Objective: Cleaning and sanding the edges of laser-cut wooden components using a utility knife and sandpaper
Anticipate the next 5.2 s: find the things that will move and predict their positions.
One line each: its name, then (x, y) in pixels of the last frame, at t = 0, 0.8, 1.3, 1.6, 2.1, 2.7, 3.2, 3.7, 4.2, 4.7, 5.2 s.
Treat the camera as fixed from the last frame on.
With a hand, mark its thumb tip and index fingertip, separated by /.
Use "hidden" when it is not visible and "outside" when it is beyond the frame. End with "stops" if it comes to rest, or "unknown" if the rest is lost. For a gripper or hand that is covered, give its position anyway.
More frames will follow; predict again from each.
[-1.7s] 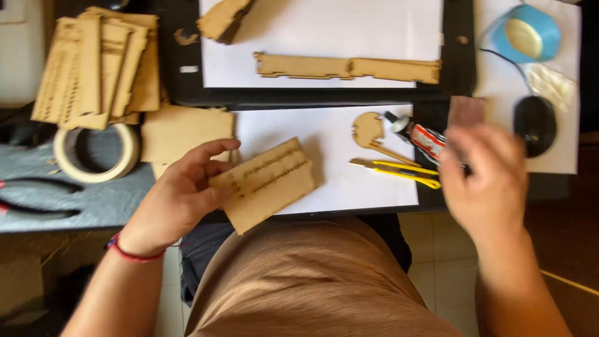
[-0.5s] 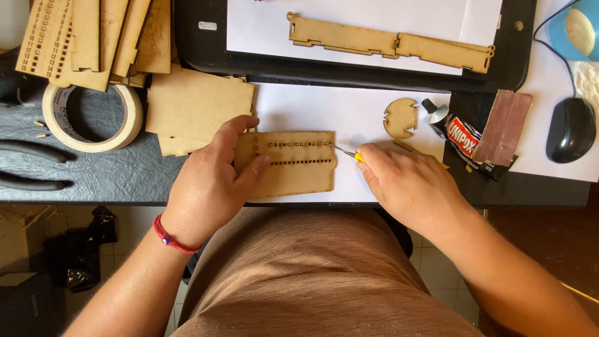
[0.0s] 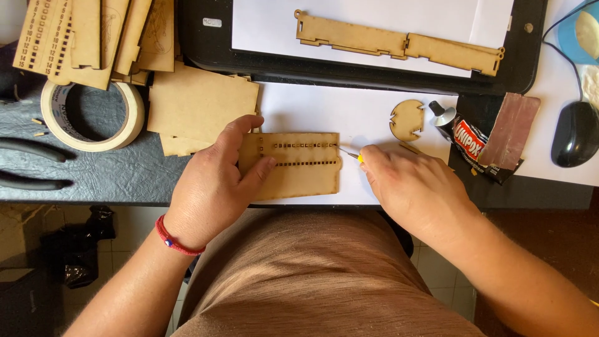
yellow utility knife: (368, 162) (367, 162) (367, 160) (363, 159) (361, 160) (358, 161) (354, 160) (348, 161) (344, 161) (340, 160) (337, 160)
right hand: (378, 172)/(379, 170) (375, 171)/(376, 168) (373, 170)/(380, 167) (374, 170)/(379, 170) (371, 167)/(378, 168) (371, 168)/(372, 169) (367, 167)/(375, 169) (376, 172)/(367, 167) (371, 171)/(366, 171) (367, 168)/(363, 169) (364, 168)/(359, 167)

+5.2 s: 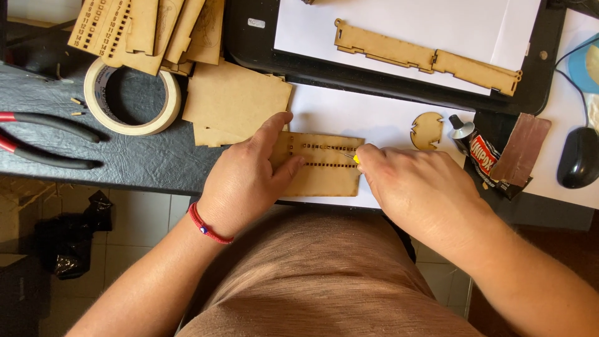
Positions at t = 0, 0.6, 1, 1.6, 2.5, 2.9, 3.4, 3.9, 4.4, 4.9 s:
perforated wooden panel: (314, 165) (314, 166) (314, 166) (312, 167) (315, 168) (315, 168) (313, 171) (284, 131) (428, 182) (499, 158)
yellow utility knife: (362, 163) (362, 163) (356, 161) (340, 161) (330, 160) (331, 150) (404, 149) (421, 161) (425, 167) (429, 174)
left hand: (297, 162)/(287, 116) (298, 162)/(287, 117) (298, 161)/(286, 117) (298, 162)/(286, 119) (305, 181)/(288, 114) (305, 182)/(288, 115) (297, 173)/(288, 116) (222, 122)/(232, 94) (332, 176)/(344, 133) (305, 136)/(299, 139)
right hand: (387, 172)/(382, 171) (384, 172)/(380, 169) (387, 174)/(373, 169) (366, 169)/(358, 169) (346, 167)/(349, 170) (346, 162)/(352, 165) (396, 163)/(402, 146) (418, 170)/(427, 143) (466, 190)/(462, 183) (531, 182)/(522, 184)

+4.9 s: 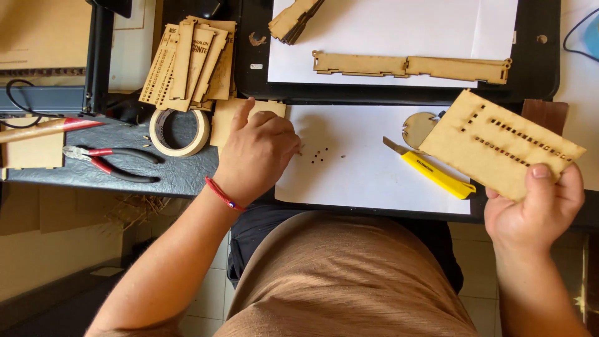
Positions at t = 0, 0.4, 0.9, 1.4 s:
tiny wood chips: (319, 155) (319, 156) (332, 152) hidden
left hand: (299, 143)/(295, 147) (298, 162)/(296, 161) (323, 153)/(327, 148) (317, 164)/(332, 154)

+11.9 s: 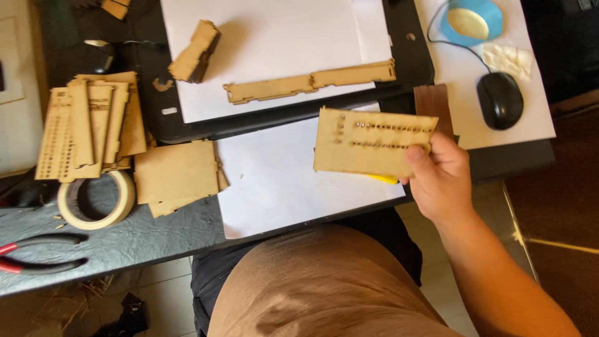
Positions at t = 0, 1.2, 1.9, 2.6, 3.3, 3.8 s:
perforated wooden panel: (373, 142) (237, 202) (243, 206) (237, 202) stops
yellow utility knife: (381, 178) (381, 178) (381, 178) (352, 169) hidden hidden
left hand: (41, 280)/(12, 192) (213, 206)/(226, 212) (221, 209)/(228, 220) (219, 203)/(226, 212) (218, 205)/(226, 216) (221, 204)/(226, 209)
right hand: (412, 146)/(408, 153) (273, 196)/(257, 177) (286, 203)/(261, 192) (344, 174)/(338, 157) (398, 217)/(384, 224) (390, 210)/(382, 211)

